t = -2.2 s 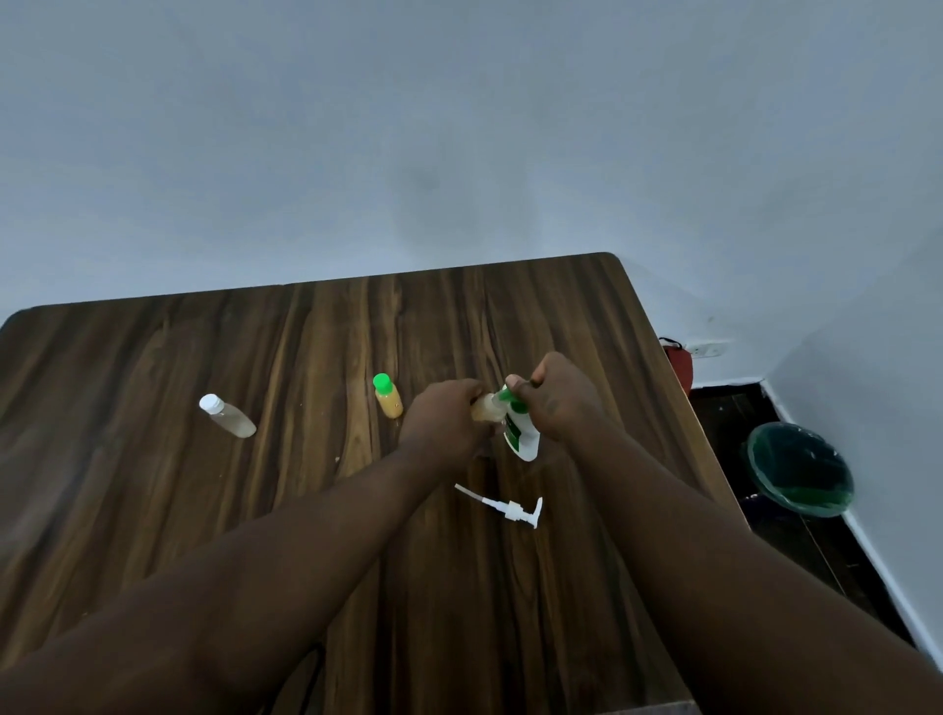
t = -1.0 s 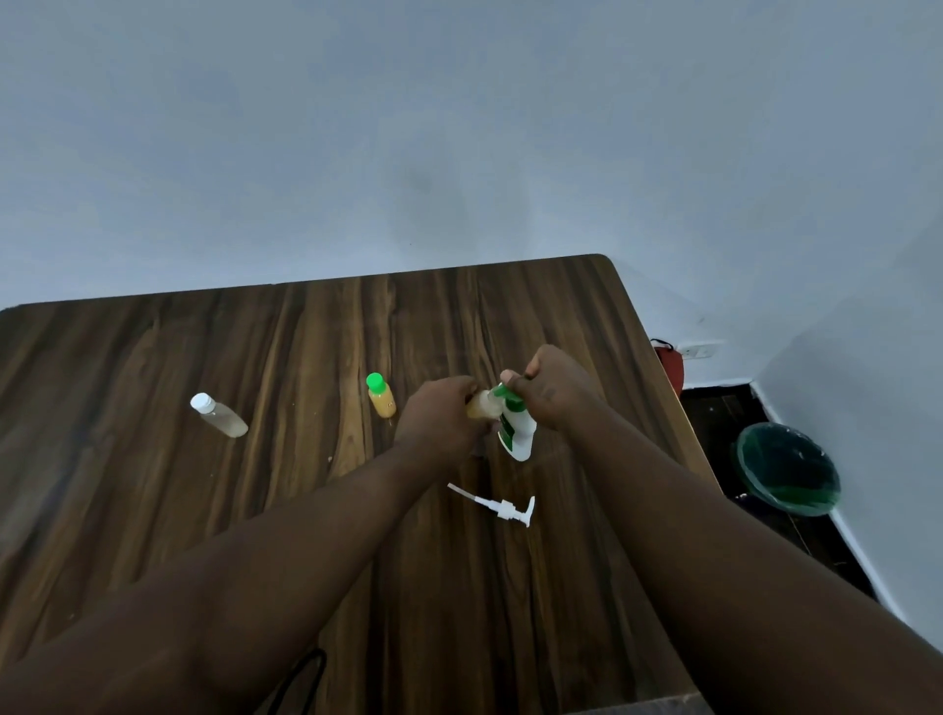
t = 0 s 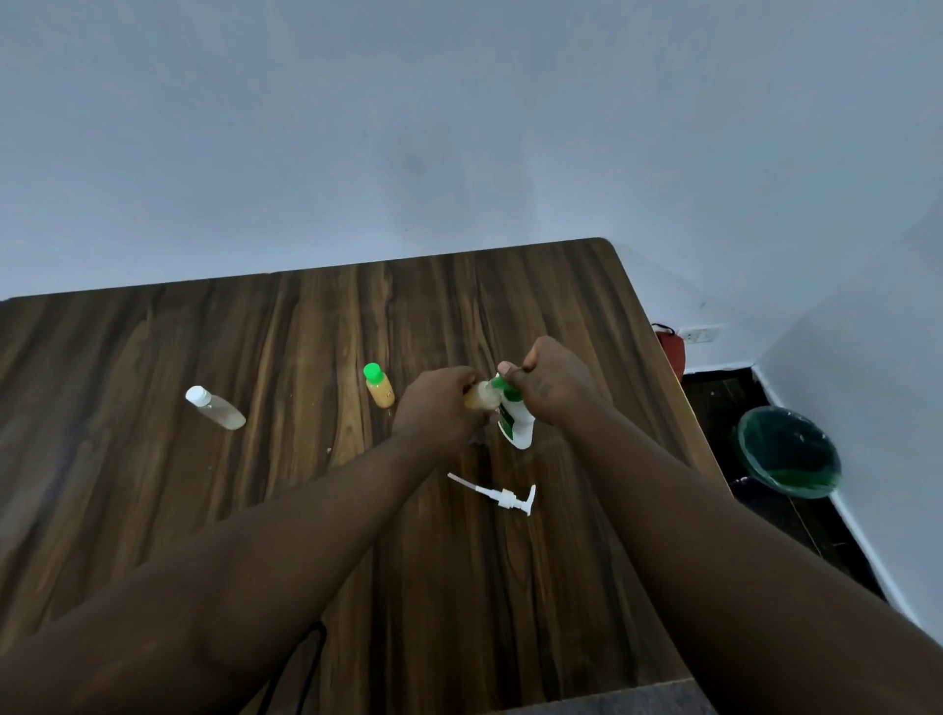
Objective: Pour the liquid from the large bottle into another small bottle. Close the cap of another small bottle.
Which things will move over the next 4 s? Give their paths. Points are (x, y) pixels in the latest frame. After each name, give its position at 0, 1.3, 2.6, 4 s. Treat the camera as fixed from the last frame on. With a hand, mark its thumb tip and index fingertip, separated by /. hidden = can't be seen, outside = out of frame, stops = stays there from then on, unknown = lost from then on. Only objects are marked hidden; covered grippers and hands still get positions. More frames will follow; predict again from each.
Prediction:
large white and green soap bottle: (514, 417) (511, 419) (503, 427) (19, 607)
small clear pump bottle: (479, 397) (483, 393) (480, 398) (269, 464)
white pump cap with tube: (507, 498) (507, 498) (507, 498) (302, 448)
left hand: (491, 411)/(483, 383) (495, 408)/(486, 381) (491, 410)/(482, 387) (283, 493)/(281, 453)
right hand: (504, 358)/(527, 365) (505, 358)/(528, 364) (502, 360)/(526, 367) (299, 443)/(305, 436)

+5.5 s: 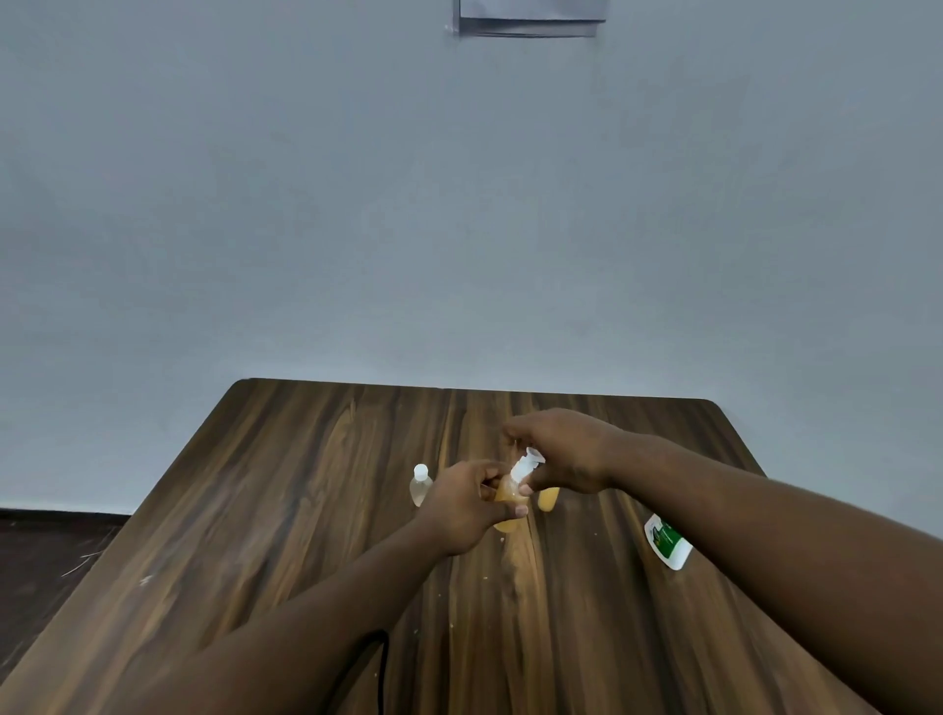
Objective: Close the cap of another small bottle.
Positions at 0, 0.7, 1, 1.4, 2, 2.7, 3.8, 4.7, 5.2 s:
small clear pump bottle: (510, 492) (512, 484) (512, 480) (510, 478) (514, 483) (517, 476) (512, 484) (492, 495) (488, 493)
white pump cap with tube: (525, 466) (527, 450) (528, 451) (526, 448) (525, 451) (532, 448) (519, 456) (496, 474) (491, 472)
left hand: (524, 509)/(516, 498) (524, 495)/(518, 471) (526, 493)/(520, 473) (525, 491)/(517, 472) (525, 492)/(521, 466) (532, 489)/(523, 462) (523, 498)/(529, 479) (488, 493)/(493, 483) (490, 494)/(489, 470)
right hand: (517, 488)/(514, 461) (503, 458)/(523, 446) (522, 470)/(519, 447) (517, 470)/(516, 448) (499, 459)/(520, 447) (520, 468)/(531, 449) (512, 472)/(521, 466) (493, 479)/(492, 473) (492, 479)/(489, 465)

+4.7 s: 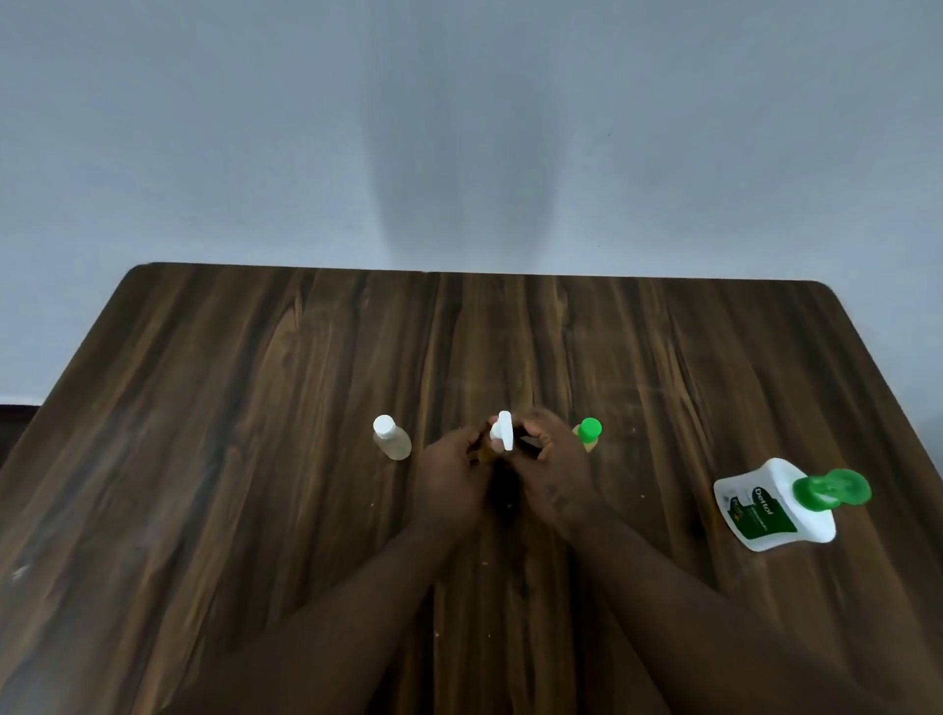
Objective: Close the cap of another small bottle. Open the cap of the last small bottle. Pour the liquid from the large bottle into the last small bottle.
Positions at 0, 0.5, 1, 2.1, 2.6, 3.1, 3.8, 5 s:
small clear bottle: (393, 442) (393, 442) (393, 442) outside (643, 661) (772, 522) (781, 505) (776, 509)
small white screw cap: (383, 425) (383, 425) (383, 425) outside (725, 672) (754, 686) stops
left hand: (490, 448)/(497, 432) (493, 450)/(492, 414) (419, 464)/(348, 422) outside/(581, 683) (694, 685)/(685, 665) (838, 549)/(809, 527) (830, 523)/(794, 485) (816, 517)/(802, 522)
right hand: (498, 436)/(496, 422) (495, 433)/(492, 408) (501, 603)/(506, 566) outside (713, 679)/(711, 629) outside (848, 477)/(856, 483) (846, 469)/(876, 486)

